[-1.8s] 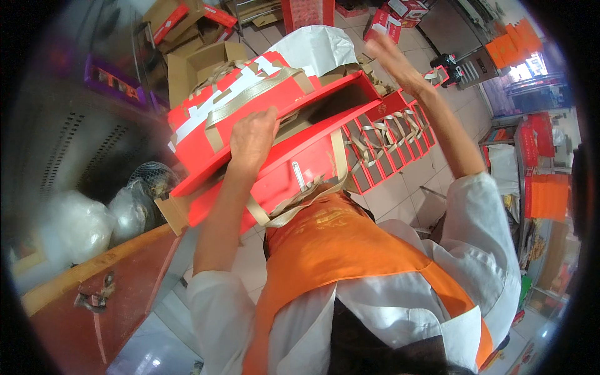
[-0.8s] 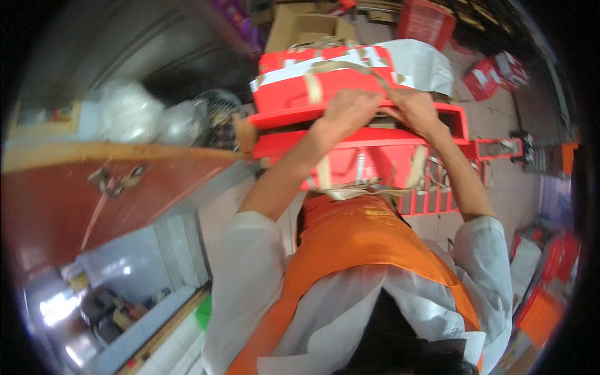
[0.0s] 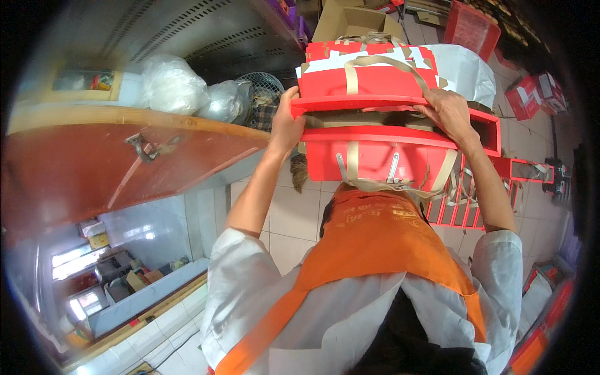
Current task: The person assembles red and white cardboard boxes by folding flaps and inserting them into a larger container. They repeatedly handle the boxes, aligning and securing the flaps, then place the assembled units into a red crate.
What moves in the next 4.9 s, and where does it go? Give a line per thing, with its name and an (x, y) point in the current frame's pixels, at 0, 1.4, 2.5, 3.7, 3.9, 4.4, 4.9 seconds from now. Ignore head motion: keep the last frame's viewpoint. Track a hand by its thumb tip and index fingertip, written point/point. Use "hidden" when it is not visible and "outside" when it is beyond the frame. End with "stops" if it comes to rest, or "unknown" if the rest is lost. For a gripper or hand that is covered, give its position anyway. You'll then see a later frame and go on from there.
red gift box with illustrated front and ribbon handles: (389, 122) (409, 120) (384, 123) (434, 170) (429, 156) (401, 127) (407, 131)
brown tray of red and orange mooncake packs: hidden hidden (464, 349) (465, 345) (447, 320) (397, 223) (389, 198)
left hand: (303, 112)/(293, 87) (297, 143)/(294, 133) (349, 107)/(343, 107) (405, 234)/(410, 225) (385, 187)/(406, 170) (366, 134)/(383, 126) (369, 141)/(384, 135)
right hand: (419, 107)/(423, 90) (435, 139)/(428, 123) (410, 281)/(407, 277) (432, 348)/(435, 342) (407, 339)/(410, 333) (385, 267)/(384, 257) (382, 236)/(380, 225)

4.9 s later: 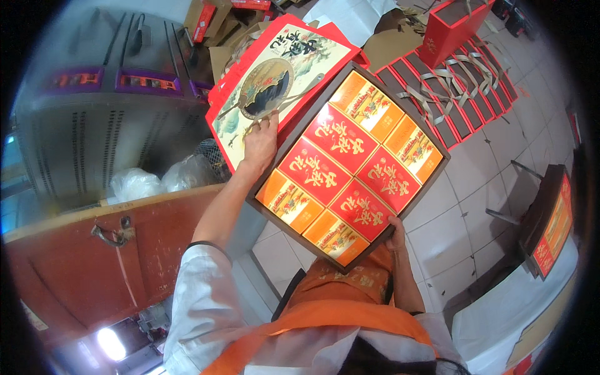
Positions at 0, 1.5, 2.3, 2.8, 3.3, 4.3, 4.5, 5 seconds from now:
red gift box with illustrated front and ribbon handles: (277, 84) (266, 95) (268, 101) (264, 102) (260, 99) (263, 81) stops
left hand: (268, 133)/(272, 113) (290, 140)/(287, 122) (242, 171)/(262, 168) (242, 174)/(254, 171) (240, 174)/(251, 170) (231, 174)/(246, 165) (232, 175)/(246, 167) (232, 179)/(249, 170)
right hand: (389, 218)/(380, 209) (363, 45)/(366, 48) (362, 53)/(365, 56) (362, 55)/(360, 63) (361, 59)/(360, 64) (338, 50)/(341, 63) (341, 53)/(346, 65) (346, 53)/(347, 64)

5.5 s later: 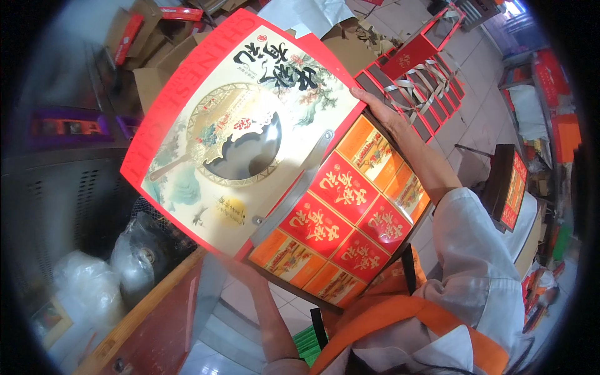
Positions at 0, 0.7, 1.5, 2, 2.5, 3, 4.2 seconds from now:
red gift box with illustrated front and ribbon handles: (242, 133) (264, 153) (274, 152) (292, 136) (292, 149) (277, 165) (252, 197)
brown tray of red and orange mooncake packs: (342, 211) (342, 211) (354, 219) (358, 228) (353, 255) (345, 250) (248, 178)
left hand: (220, 257)/(220, 238) (250, 267)/(247, 254) (203, 88)/(189, 89) (235, 63)/(216, 74) (272, 73)/(256, 92) (185, 230)/(195, 223) (173, 290)/(180, 276)
right hand: (353, 89)/(341, 96) (369, 102)/(359, 100) (369, 127)/(368, 117) (374, 150)/(375, 141) (389, 176)/(384, 162) (380, 142)/(376, 134) (381, 38)/(378, 42)

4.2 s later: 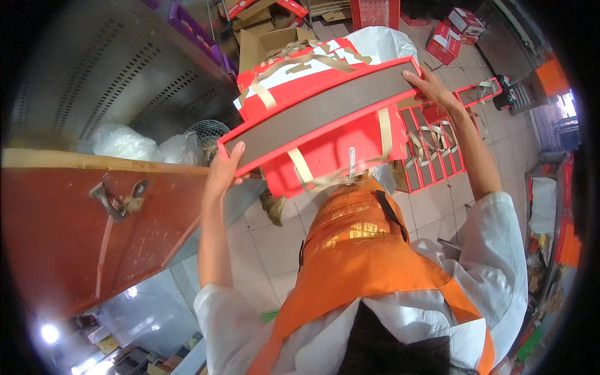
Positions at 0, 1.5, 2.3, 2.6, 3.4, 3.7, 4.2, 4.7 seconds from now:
red gift box with illustrated front and ribbon handles: (321, 114) (482, 171) (474, 124) (477, 118) (477, 123) (475, 128) (476, 134) (475, 142)
brown tray of red and orange mooncake packs: (321, 109) (483, 172) (480, 125) (484, 117) (489, 127) (488, 133) (492, 149) (493, 153)
left hand: (242, 145)/(242, 148) (374, 180)/(374, 172) (378, 182)/(374, 177) (378, 188)/(370, 184) (356, 192)/(352, 187) (340, 203)/(336, 200) (379, 168)/(375, 166) (482, 99)/(477, 77)
right hand: (404, 74)/(408, 78) (525, 150)/(523, 150) (498, 114)/(496, 114) (506, 103)/(504, 105) (499, 116)/(496, 123) (492, 117)/(492, 120) (500, 146)/(497, 145) (502, 156)/(499, 159)

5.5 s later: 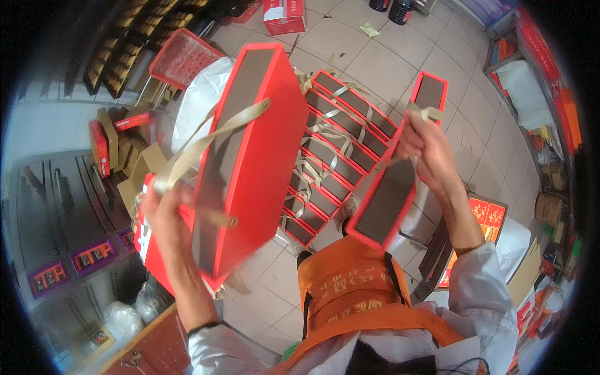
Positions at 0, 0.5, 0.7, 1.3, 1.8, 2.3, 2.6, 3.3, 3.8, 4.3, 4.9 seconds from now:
red gift box with illustrated front and ribbon handles: (398, 169) (322, 95) (327, 118) (373, 105) (282, 155) stops
brown tray of red and orange mooncake packs: (398, 173) (353, 109) (332, 120) hidden hidden hidden hidden hidden hidden hidden hidden
red gift box with illustrated front and ribbon handles: (248, 159) (199, 225) (206, 212) (296, 112) (335, 117) (333, 120) (336, 125) (338, 112) stops
red gift box blank with white flaps: (155, 246) (155, 246) (155, 246) (155, 246) (155, 246) (155, 246) (155, 246) (155, 246) (177, 264) (163, 277) (154, 304)
left hand: (175, 187)/(177, 174) (150, 271)/(150, 266) (156, 259)/(154, 252) (350, 160)/(349, 156) (336, 168)/(327, 157) (322, 169)/(309, 170) (331, 178)/(318, 180) (183, 288)/(178, 292) (175, 279)/(175, 279) (188, 283)/(188, 283) (204, 291)/(198, 291)
right hand: (414, 111)/(416, 134) (391, 118)/(382, 120) (374, 150)/(368, 153) (343, 110)/(325, 111) (392, 135)/(384, 134) (402, 95)/(403, 94) (403, 95)/(404, 93) (224, 232)/(223, 218) (218, 207)/(220, 203) (206, 209)/(210, 208) (213, 253)/(211, 234)

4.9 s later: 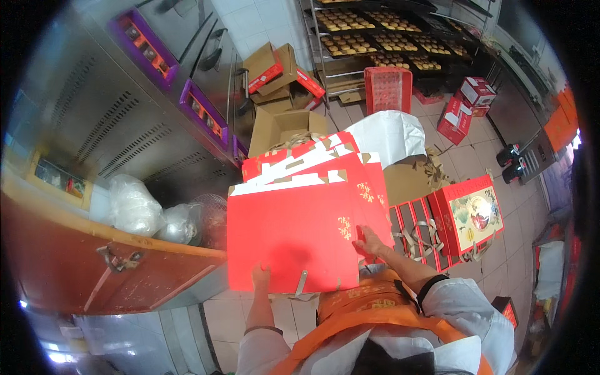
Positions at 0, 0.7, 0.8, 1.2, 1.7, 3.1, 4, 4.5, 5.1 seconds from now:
red gift box blank with white flaps: (293, 234) (279, 226) (271, 202) (331, 132) (331, 209) (320, 228) (296, 232) (298, 228) (299, 237)
left hand: (271, 267)/(258, 261) (226, 254)/(227, 249) (224, 250)/(227, 244) (379, 245)/(374, 213) (212, 247)/(223, 236) (308, 215)/(288, 234) (267, 225)/(254, 217) (212, 242)/(193, 222) (213, 254)/(205, 229)
right hand: (355, 240)/(362, 224) (340, 223)/(347, 215) (326, 202)/(334, 182) (398, 159)/(395, 144) (449, 135)/(448, 130) (439, 175)/(400, 152) (392, 182)/(378, 141) (392, 175)/(379, 137) (393, 184)/(383, 152)

